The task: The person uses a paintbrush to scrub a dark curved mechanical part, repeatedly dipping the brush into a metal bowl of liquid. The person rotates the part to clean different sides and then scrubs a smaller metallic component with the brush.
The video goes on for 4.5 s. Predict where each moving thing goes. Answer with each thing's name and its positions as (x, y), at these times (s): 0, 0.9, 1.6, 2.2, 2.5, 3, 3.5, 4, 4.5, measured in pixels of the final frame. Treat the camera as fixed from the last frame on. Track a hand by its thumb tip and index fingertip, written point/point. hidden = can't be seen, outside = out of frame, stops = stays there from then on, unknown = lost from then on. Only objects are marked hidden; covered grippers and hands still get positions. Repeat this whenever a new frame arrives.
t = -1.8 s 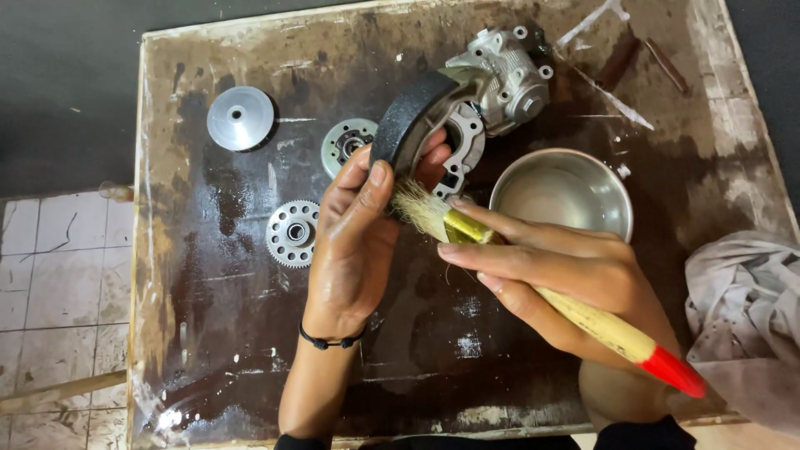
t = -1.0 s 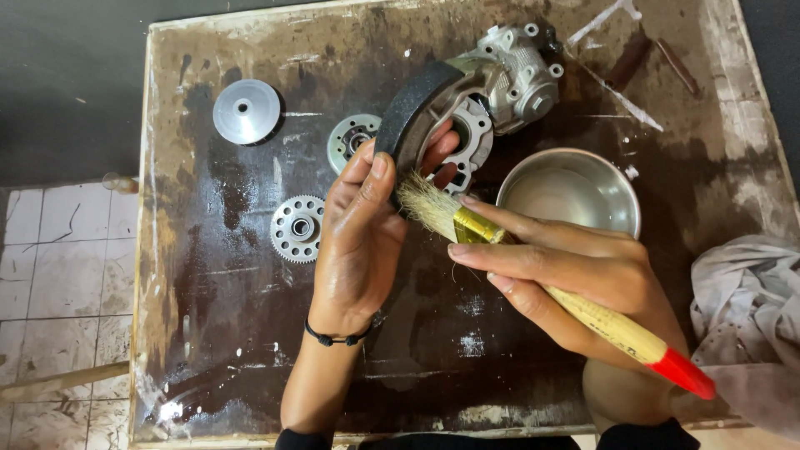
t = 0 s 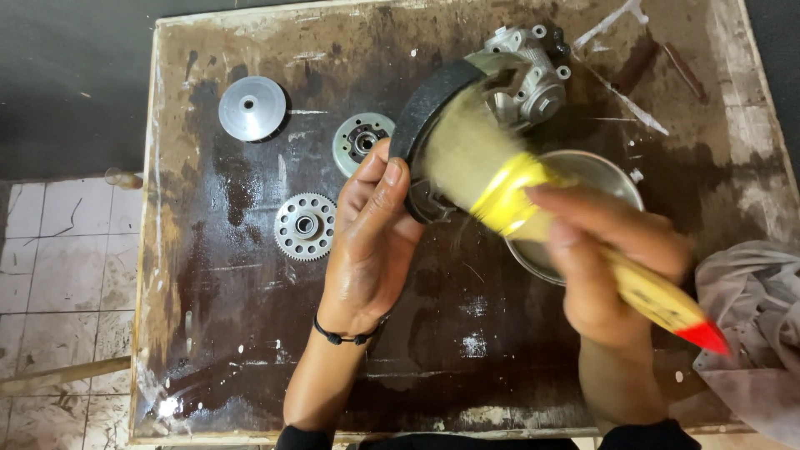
curved brake shoe with dark lining: (425, 110) (428, 108) (374, 124) (348, 121) (354, 122) (339, 127) (328, 126) (410, 109) (476, 132)
wooden paintbrush with red tip: (575, 238) (582, 238) (570, 193) (704, 139) (757, 106) (765, 89) (647, 181) (665, 243) (613, 217)
left hand: (396, 167)/(421, 140) (394, 173)/(410, 153) (380, 164)/(385, 108) (352, 159)/(358, 95) (333, 150)/(360, 94) (305, 154)/(346, 91) (290, 142)/(336, 97) (365, 122)/(448, 138) (481, 183)/(484, 110)
right hand: (565, 229)/(553, 202) (551, 226)/(529, 195) (538, 215)/(535, 185) (632, 173)/(614, 136) (684, 138)/(662, 105) (705, 115)/(685, 83) (598, 173)/(587, 151) (596, 192)/(622, 144) (551, 142)/(559, 105)

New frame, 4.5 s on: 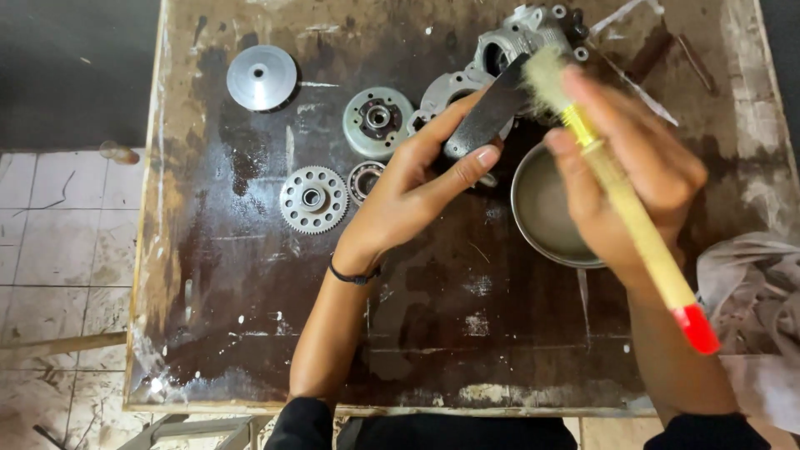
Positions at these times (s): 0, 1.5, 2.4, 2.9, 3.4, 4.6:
curved brake shoe with dark lining: (490, 110) (490, 174) (471, 144) (441, 114) (433, 136) (421, 148)
wooden paintbrush with red tip: (619, 194) (635, 227) (591, 181) (564, 212) (566, 247) (591, 237)
left hand: (493, 158)/(498, 90) (480, 213)/(504, 126) (459, 152)/(448, 92) (417, 111)/(414, 78) (418, 123)/(447, 136) (405, 116)/(465, 107)
right hand: (563, 122)/(575, 83) (549, 153)/(561, 113) (530, 172)/(514, 143) (484, 193)/(484, 159) (485, 211)/(491, 173) (480, 219)/(469, 187)

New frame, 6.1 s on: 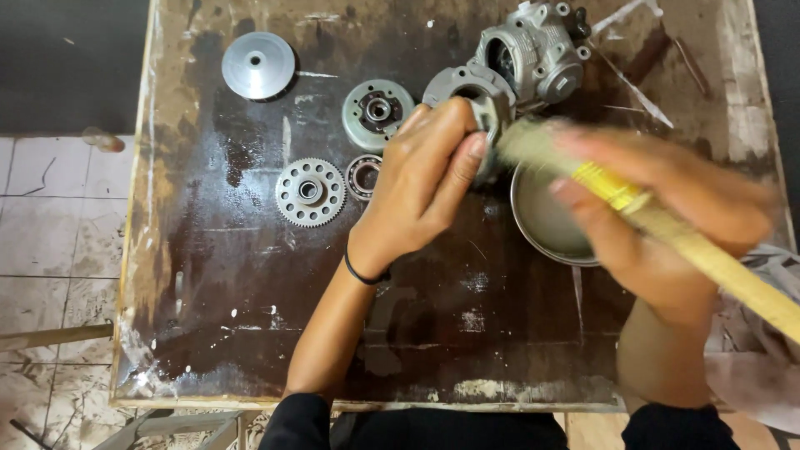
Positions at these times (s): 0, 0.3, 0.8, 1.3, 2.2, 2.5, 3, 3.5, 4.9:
curved brake shoe with dark lining: (485, 140) (507, 150) (539, 189) (521, 181) (534, 204) (517, 183) (501, 165) (497, 169) (492, 157)
wooden paintbrush with red tip: (669, 229) (666, 243) (702, 234) (696, 245) (705, 247) (678, 270) (695, 244) (661, 252) (682, 229)
left hand: (483, 140)/(462, 147) (504, 156)/(477, 162) (531, 194)/(510, 187) (517, 188)/(488, 190) (528, 206)/(511, 205) (509, 182)/(502, 186) (494, 167)/(481, 170) (486, 160)/(475, 168) (478, 144)/(466, 167)
right hand: (571, 176)/(579, 143) (548, 204)/(557, 183) (591, 175)/(617, 164) (581, 186)/(602, 185) (574, 186)/(604, 175) (556, 210)/(574, 200) (581, 182)/(604, 169) (538, 241)/(540, 205) (565, 193)/(581, 158)

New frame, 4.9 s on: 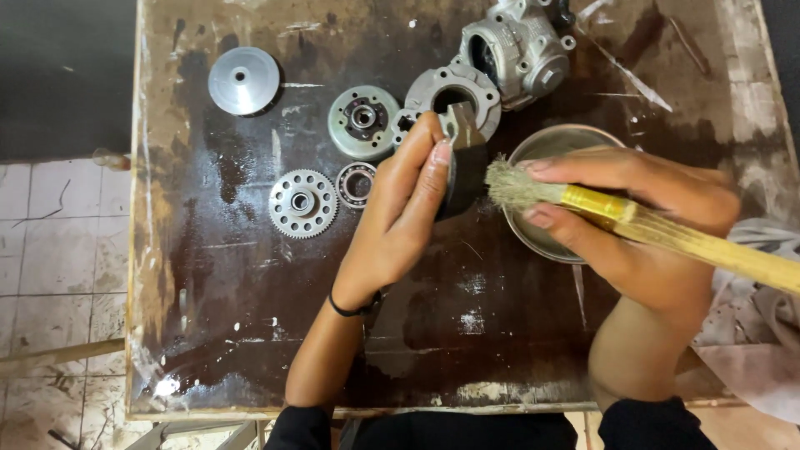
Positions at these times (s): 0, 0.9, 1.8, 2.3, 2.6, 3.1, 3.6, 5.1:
curved brake shoe with dark lining: (464, 162) (412, 175) (393, 200) (391, 215) (404, 199) (420, 192) (430, 184) (421, 185)
wooden paintbrush with red tip: (656, 229) (593, 262) (564, 243) (538, 288) (534, 287) (569, 227) (543, 290) (566, 218)
left hand: (447, 151)/(440, 174) (377, 162)/(445, 160) (363, 194)/(436, 194) (311, 214)/(401, 239) (311, 211)/(400, 237) (322, 209)/(407, 234) (320, 194)/(404, 226) (323, 196)/(404, 223)
right hand: (538, 195)/(549, 160) (457, 232)/(466, 201) (482, 226)/(479, 189) (452, 286)/(466, 228) (447, 275)/(459, 219) (487, 193)/(505, 158) (451, 266)/(460, 222) (484, 176)/(500, 152)

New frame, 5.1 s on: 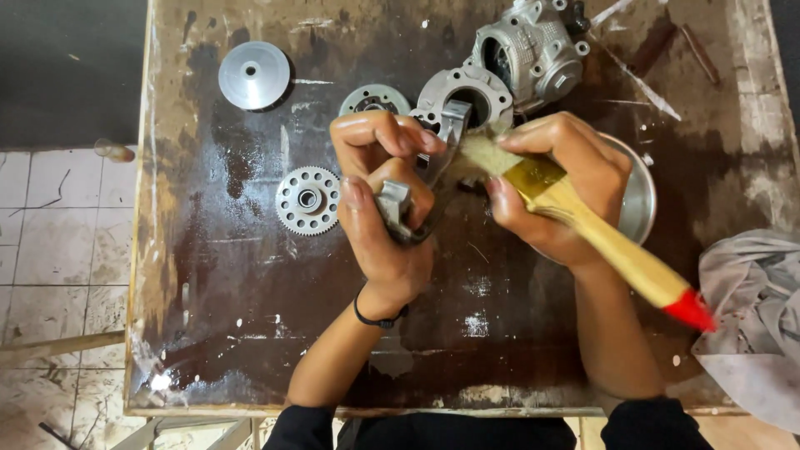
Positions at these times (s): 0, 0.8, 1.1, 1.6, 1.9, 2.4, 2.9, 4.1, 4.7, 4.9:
curved brake shoe with dark lining: (438, 181) (444, 188) (444, 185) (435, 183) (434, 201) (445, 166) (424, 170) (409, 183) (437, 212) (445, 200)
wooden paintbrush with red tip: (581, 219) (569, 264) (578, 251) (591, 255) (589, 235) (582, 237) (586, 241) (565, 248) (584, 234) (592, 283)
left hand: (340, 190)/(417, 220) (340, 180)/(408, 172) (341, 164)/(406, 153) (368, 206)/(454, 193) (394, 200)/(468, 173) (410, 237)/(441, 194) (409, 257)/(429, 210) (314, 212)/(391, 210) (321, 212)/(406, 222) (326, 229)/(418, 235)
right hand: (500, 174)/(516, 151) (471, 222)/(497, 201) (482, 200)/(504, 182) (491, 250)/(483, 220) (533, 230)/(497, 219) (536, 231)/(492, 220) (496, 234)/(483, 218) (479, 242)/(478, 207) (493, 186)/(508, 157) (484, 276)/(494, 227)

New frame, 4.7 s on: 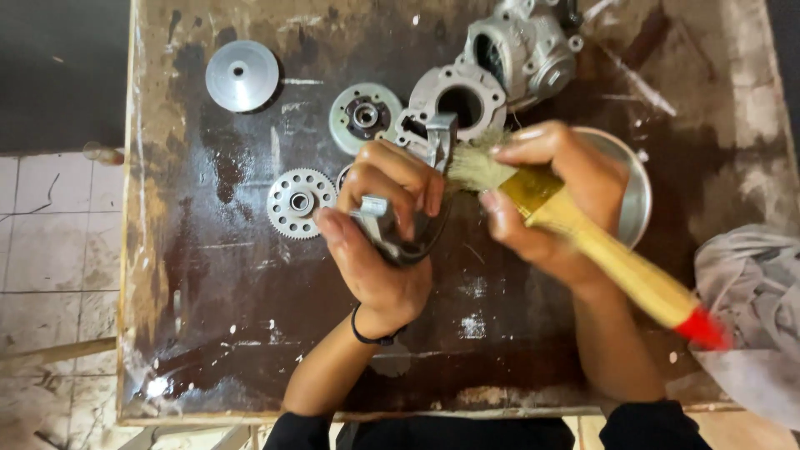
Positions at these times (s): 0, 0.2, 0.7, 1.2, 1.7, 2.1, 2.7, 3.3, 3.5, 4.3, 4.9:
curved brake shoe with dark lining: (431, 215) (440, 203) (439, 203) (426, 206) (434, 224) (442, 219) (444, 209) (457, 219) (451, 188) (431, 188) (423, 173)
wooden paintbrush with red tip: (582, 235) (590, 287) (595, 233) (592, 269) (608, 229) (602, 237) (630, 234) (610, 294) (582, 316) (595, 261) (594, 274)
left hand: (313, 218)/(400, 225) (317, 236)/(413, 238) (354, 223)/(431, 231) (303, 207)/(394, 230) (313, 175)/(398, 214) (304, 200)/(402, 229) (293, 226)/(402, 249) (339, 234)/(430, 260) (355, 206)/(438, 221) (380, 300)/(430, 231) (413, 289)/(435, 220)
right hand: (489, 188)/(505, 157) (480, 279)/(490, 229) (505, 178)/(526, 153) (489, 251)/(493, 223) (500, 189)/(512, 165) (501, 201)/(521, 173) (529, 184)/(547, 156) (498, 268)/(507, 235) (478, 274)/(500, 231) (506, 274)/(482, 254) (482, 265)/(483, 222)

